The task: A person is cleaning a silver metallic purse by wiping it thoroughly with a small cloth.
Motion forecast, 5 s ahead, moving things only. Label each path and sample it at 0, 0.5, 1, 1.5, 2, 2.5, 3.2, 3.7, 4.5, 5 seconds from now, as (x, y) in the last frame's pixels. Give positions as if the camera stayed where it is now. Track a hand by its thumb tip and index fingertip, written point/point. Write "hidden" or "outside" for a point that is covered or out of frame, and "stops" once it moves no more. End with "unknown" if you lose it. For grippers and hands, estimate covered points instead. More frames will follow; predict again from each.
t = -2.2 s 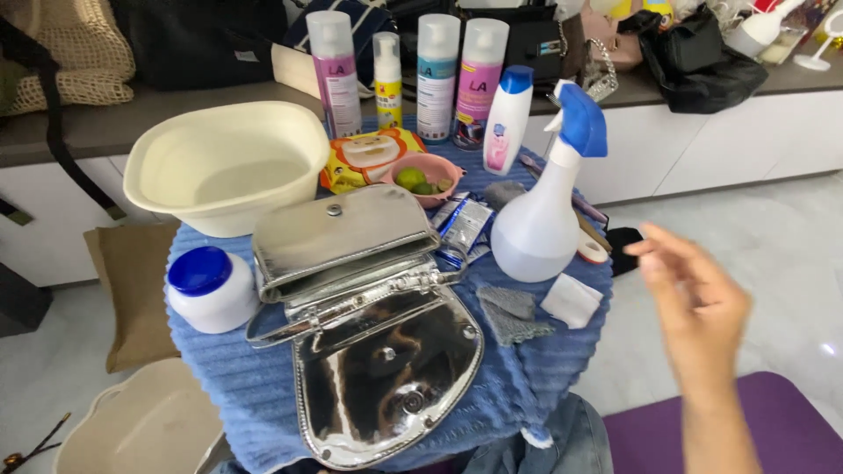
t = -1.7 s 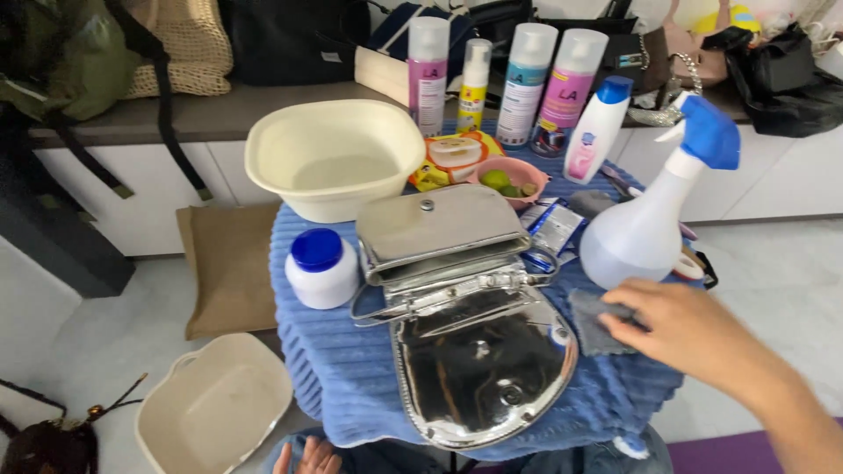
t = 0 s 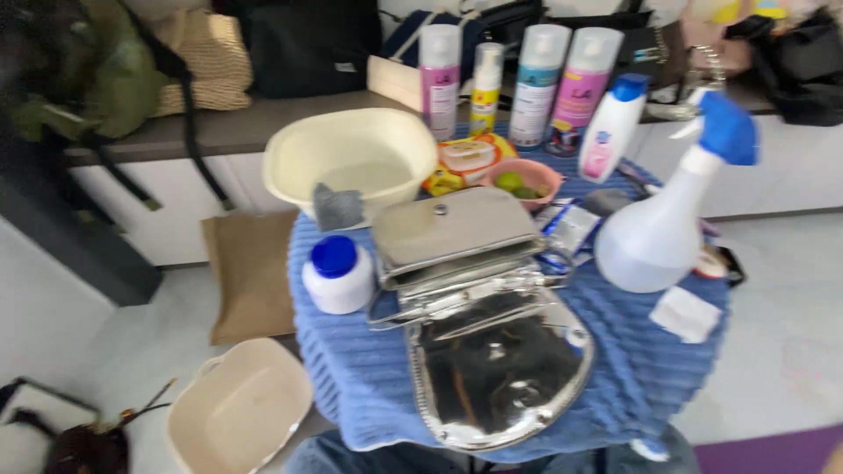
grey cloth with pink patch: (606, 201) (614, 196) outside outside outside (530, 344) (424, 348) (431, 384) (496, 423) (525, 419)

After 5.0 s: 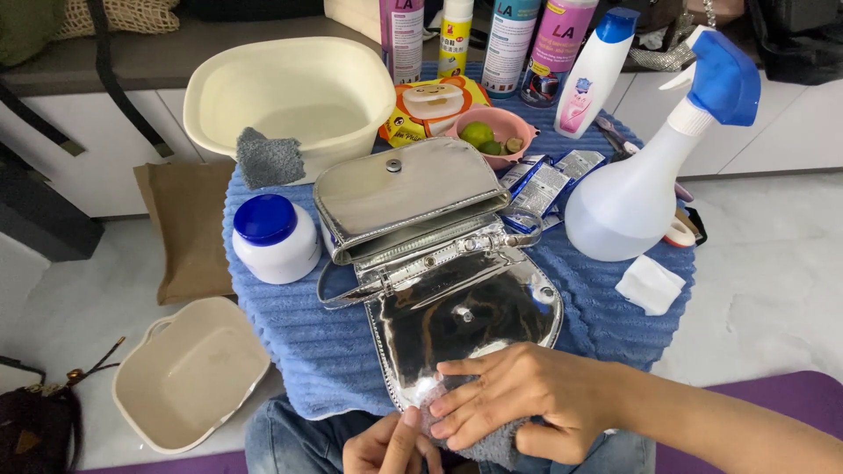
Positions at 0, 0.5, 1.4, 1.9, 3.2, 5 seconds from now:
grey cloth with pink patch: (477, 428) (485, 410) (579, 304) (449, 336) (468, 386) (490, 262)
left hand: (405, 415)/(430, 439) (413, 416)/(423, 459) (427, 413)/(449, 446) (452, 410)/(486, 449) (448, 395)/(453, 410) (440, 425)/(453, 406)
right hand: (533, 440)/(460, 450) (529, 445)/(464, 434) (625, 314)/(566, 306) (482, 362)/(424, 332) (459, 432)/(433, 346) (514, 271)/(491, 263)

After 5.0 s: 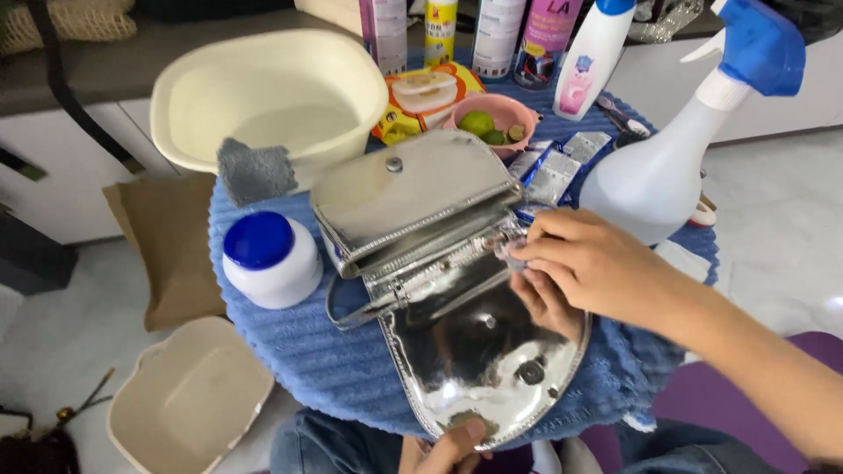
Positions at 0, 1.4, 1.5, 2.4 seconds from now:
grey cloth with pink patch: (516, 255) (430, 342) (453, 293) (423, 323)
left hand: (470, 432)/(479, 408) (462, 415)/(475, 409) (456, 416)/(469, 419) (467, 419)/(480, 417)
right hand: (544, 263)/(517, 256) (450, 382)/(421, 341) (464, 337)/(443, 288) (445, 359)/(411, 316)

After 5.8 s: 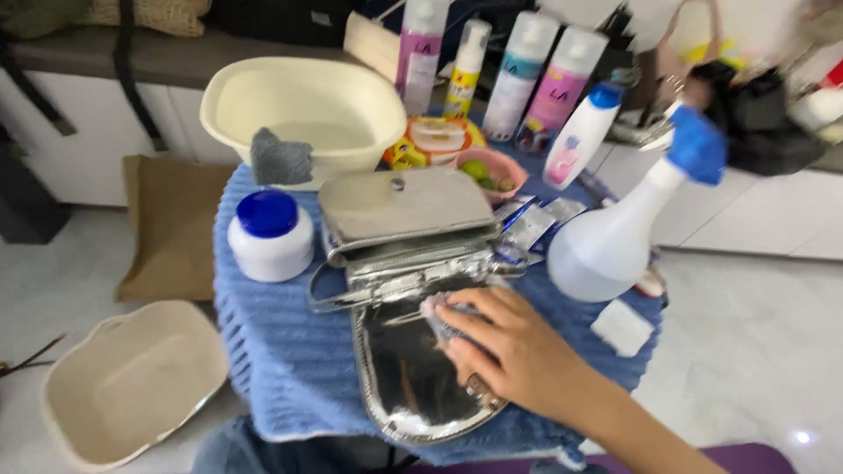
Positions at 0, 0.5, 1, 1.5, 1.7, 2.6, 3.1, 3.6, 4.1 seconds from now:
grey cloth with pink patch: (448, 317) (441, 329) (451, 329) (418, 328) (428, 310) (452, 318) (420, 359) (450, 314) (452, 335)
right hand: (458, 352)/(434, 312) (461, 358)/(431, 320) (463, 364)/(438, 332) (442, 378)/(422, 347) (450, 355)/(427, 316) (446, 370)/(441, 304) (409, 406)/(412, 332) (460, 359)/(443, 303) (462, 382)/(437, 338)

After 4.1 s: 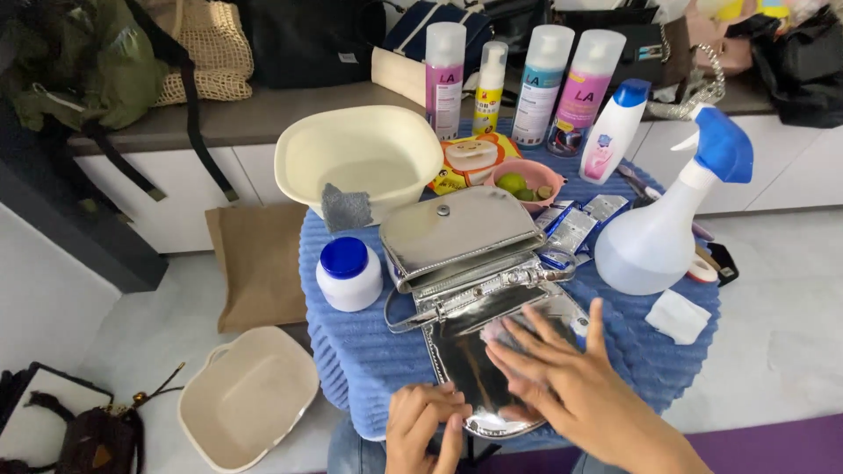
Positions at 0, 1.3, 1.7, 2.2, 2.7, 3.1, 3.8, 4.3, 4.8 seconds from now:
grey cloth with pink patch: (507, 337) (531, 325) (534, 312) (521, 343) (520, 301) (502, 323) (465, 352) (451, 362) (496, 304)
left hand: (463, 421)/(466, 416) (506, 392)/(498, 348) (503, 387)/(499, 348) (503, 389)/(498, 351) (473, 456)/(476, 430) (471, 449)/(477, 425) (460, 450)/(475, 429) (420, 383)/(393, 323) (469, 426)/(406, 329)
right hand: (522, 378)/(495, 341) (515, 370)/(523, 331) (524, 357)/(526, 312) (526, 377)/(510, 339) (512, 352)/(497, 306) (486, 379)/(484, 319) (463, 401)/(451, 357) (469, 409)/(436, 376) (517, 354)/(486, 311)

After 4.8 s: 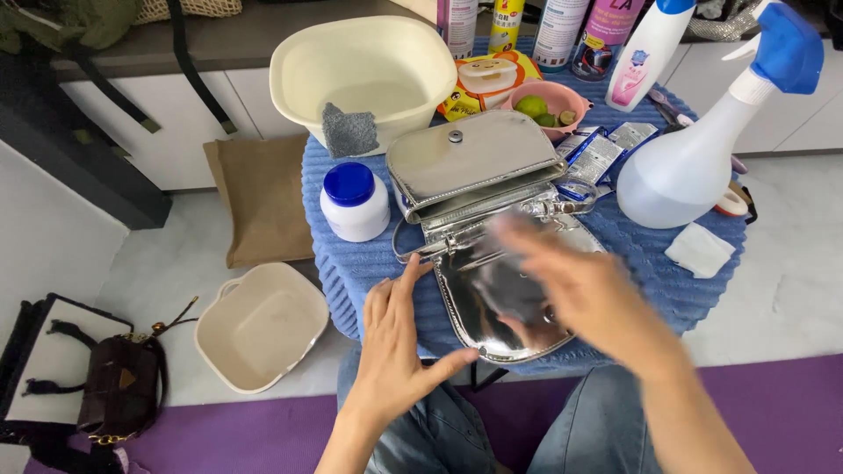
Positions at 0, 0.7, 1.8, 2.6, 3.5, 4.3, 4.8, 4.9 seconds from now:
grey cloth with pink patch: (511, 232) (481, 253) (507, 244) (480, 274) (575, 298) (540, 230) (540, 241) (470, 291)
left hand: (478, 355)/(413, 258) (482, 347)/(431, 264) (480, 358)/(420, 260) (480, 358)/(426, 263) (486, 360)/(433, 264) (482, 359)/(420, 257) stops
right hand: (531, 284)/(499, 238) (476, 307)/(463, 260) (452, 286)/(481, 238) (473, 324)/(457, 279) (559, 343)/(564, 288) (505, 275)/(511, 232) (513, 299)/(523, 256) (455, 361)/(440, 302)

